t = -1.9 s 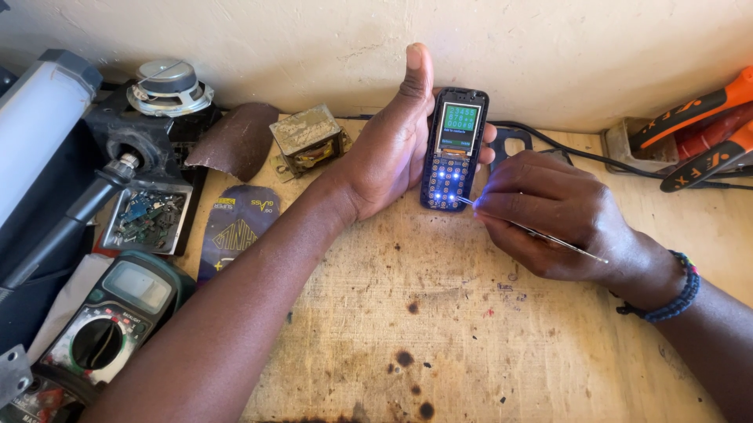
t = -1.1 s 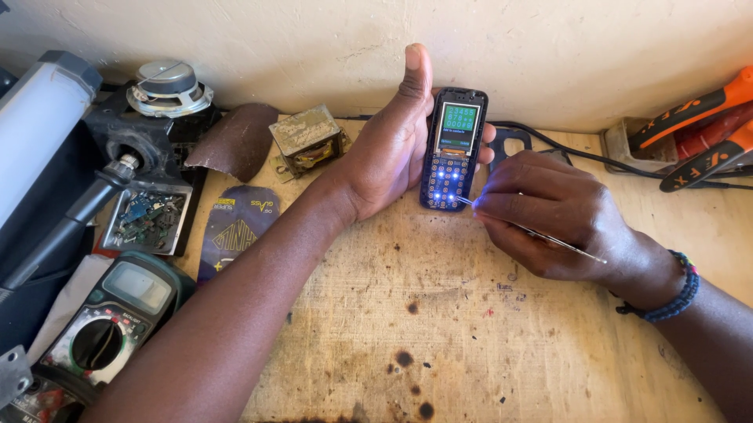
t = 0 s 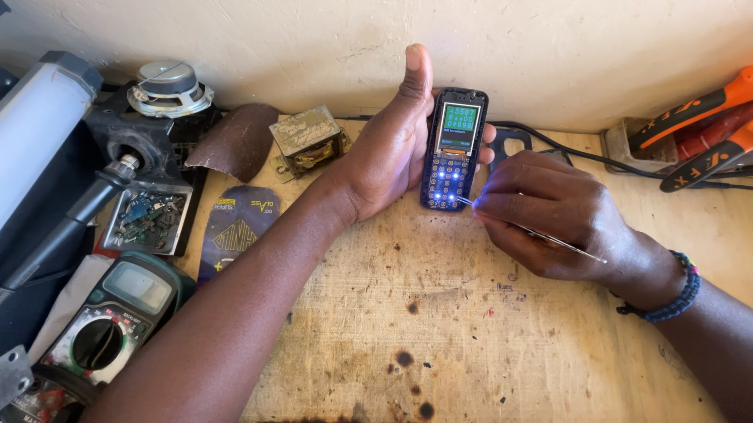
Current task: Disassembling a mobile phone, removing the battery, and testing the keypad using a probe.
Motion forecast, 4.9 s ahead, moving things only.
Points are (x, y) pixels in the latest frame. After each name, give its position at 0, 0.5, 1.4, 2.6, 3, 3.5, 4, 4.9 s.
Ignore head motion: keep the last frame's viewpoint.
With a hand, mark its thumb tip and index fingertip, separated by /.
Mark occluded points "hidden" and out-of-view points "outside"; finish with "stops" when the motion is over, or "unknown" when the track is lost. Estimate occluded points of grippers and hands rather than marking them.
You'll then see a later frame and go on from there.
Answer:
thin metal tweezers probe: (532, 230) (531, 230) (536, 224) (543, 209) (540, 205) stops
right hand: (475, 214)/(480, 211) (476, 215)/(479, 210) (480, 210)/(484, 203) (486, 189)/(495, 182) (484, 184)/(492, 178) stops

